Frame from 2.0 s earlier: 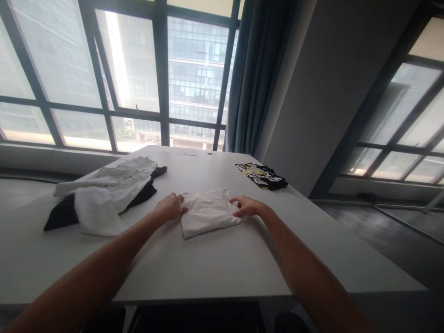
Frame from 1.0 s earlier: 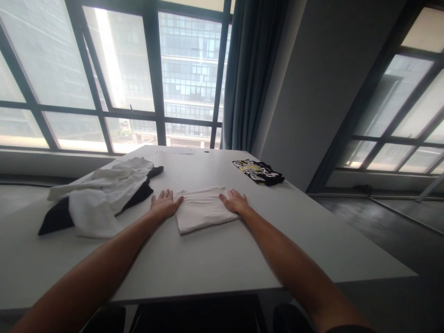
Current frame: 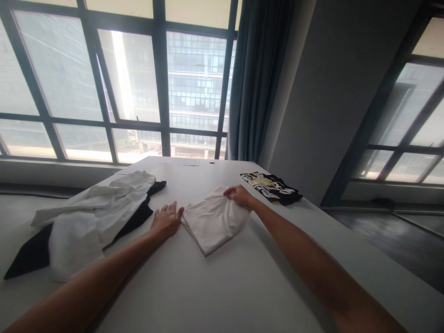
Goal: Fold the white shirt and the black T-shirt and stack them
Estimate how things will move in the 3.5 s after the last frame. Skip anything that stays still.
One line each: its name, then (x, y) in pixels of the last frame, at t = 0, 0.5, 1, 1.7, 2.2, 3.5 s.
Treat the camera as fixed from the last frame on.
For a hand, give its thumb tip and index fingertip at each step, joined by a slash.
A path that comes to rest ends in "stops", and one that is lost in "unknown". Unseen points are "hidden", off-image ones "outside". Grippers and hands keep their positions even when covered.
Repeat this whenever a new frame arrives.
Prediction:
small folded white garment: (215, 220) (256, 168) (263, 185) (267, 186) stops
white T-shirt: (94, 215) (94, 215) (94, 215) (94, 215) (97, 205) (207, 226)
left hand: (181, 209)/(176, 203) (187, 209)/(181, 203) (188, 209)/(183, 205) (151, 200)/(143, 197) (142, 199)/(133, 199) (179, 224)/(176, 224)
right hand: (227, 197)/(223, 196) (271, 165)/(271, 162) (273, 192)/(279, 191) (237, 214)/(235, 212) (237, 213)/(235, 211) (257, 210)/(253, 209)

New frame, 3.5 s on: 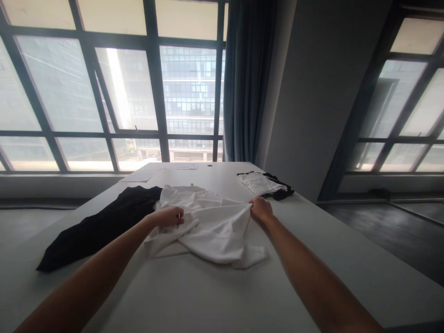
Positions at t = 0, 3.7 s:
white T-shirt: (207, 222) (211, 206)
right hand: (252, 206)/(249, 205) (233, 203)/(236, 198)

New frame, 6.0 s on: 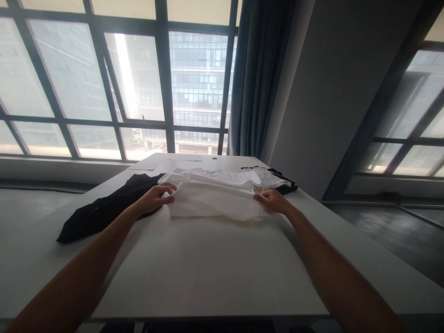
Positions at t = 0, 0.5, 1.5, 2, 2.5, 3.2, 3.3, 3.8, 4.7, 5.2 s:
white T-shirt: (212, 192) (216, 210) (214, 205) (213, 218) (214, 232) (213, 231) (212, 229) (217, 216) (222, 217) (223, 216)
left hand: (175, 199)/(172, 202) (175, 228)/(178, 219) (143, 232)/(152, 224) (143, 263)/(153, 250) (151, 265)/(149, 264) (173, 198)/(173, 193) (173, 192)/(174, 185) (183, 167)/(177, 168) (203, 179)/(201, 178) (197, 182)/(194, 177)
right hand: (253, 196)/(266, 204) (267, 219)/(270, 212) (292, 221)/(286, 219) (274, 231)/(278, 223) (288, 244)/(292, 236) (266, 211)/(268, 209) (259, 205)/(261, 203) (254, 199)/(254, 201) stops

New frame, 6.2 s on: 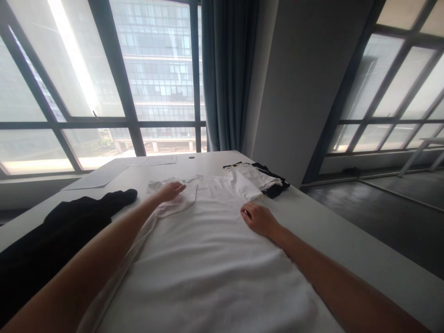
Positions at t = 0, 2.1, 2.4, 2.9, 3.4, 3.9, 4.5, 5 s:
white T-shirt: (205, 242) (197, 240) (185, 243) (182, 244) (181, 246) (193, 238) (198, 235) (184, 245)
left hand: (184, 188)/(182, 191) (160, 204)/(157, 197) (158, 202)/(158, 199) (159, 202)/(160, 196) (164, 200)/(164, 203) (209, 180)/(206, 177) (201, 178)/(201, 177) (196, 196)/(194, 190)
right hand: (244, 212)/(243, 214) (244, 176)/(242, 172) (198, 175)/(192, 163) (182, 212)/(182, 198) (204, 223)/(213, 215) (208, 224)/(215, 217) (209, 225)/(217, 218) (206, 226)/(216, 228)

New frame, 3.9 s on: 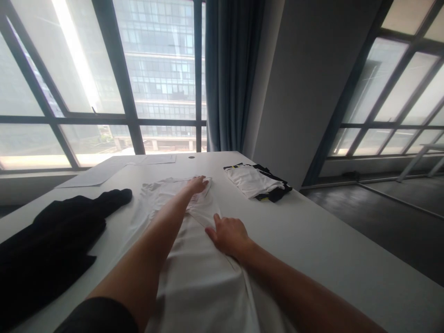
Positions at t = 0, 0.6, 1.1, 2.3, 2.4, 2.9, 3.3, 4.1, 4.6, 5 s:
white T-shirt: (191, 242) (196, 239) (182, 250) (184, 240) (184, 239) (182, 237) (180, 239) stops
left hand: (209, 181)/(206, 177) (201, 178)/(200, 177) (196, 197)/(194, 191) (163, 200)/(162, 193) unknown
right hand: (208, 228)/(215, 221) (208, 229)/(217, 222) (206, 231)/(216, 232) (214, 187)/(219, 184) unknown

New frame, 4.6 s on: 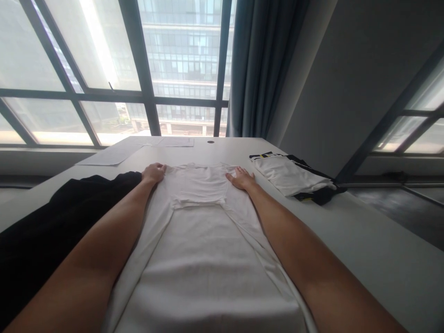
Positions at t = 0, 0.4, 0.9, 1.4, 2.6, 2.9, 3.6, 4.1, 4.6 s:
white T-shirt: (200, 231) (200, 233) (201, 233) (200, 242) (211, 217) (212, 211) (214, 229) (216, 265) (213, 257)
left hand: (166, 166)/(163, 168) (166, 167)/(166, 166) (177, 172)/(172, 165) (201, 203)/(198, 187) (198, 173)/(199, 169) (192, 183)/(189, 182) (142, 244)/(137, 232) (160, 273)/(165, 256) (197, 324)/(199, 284)

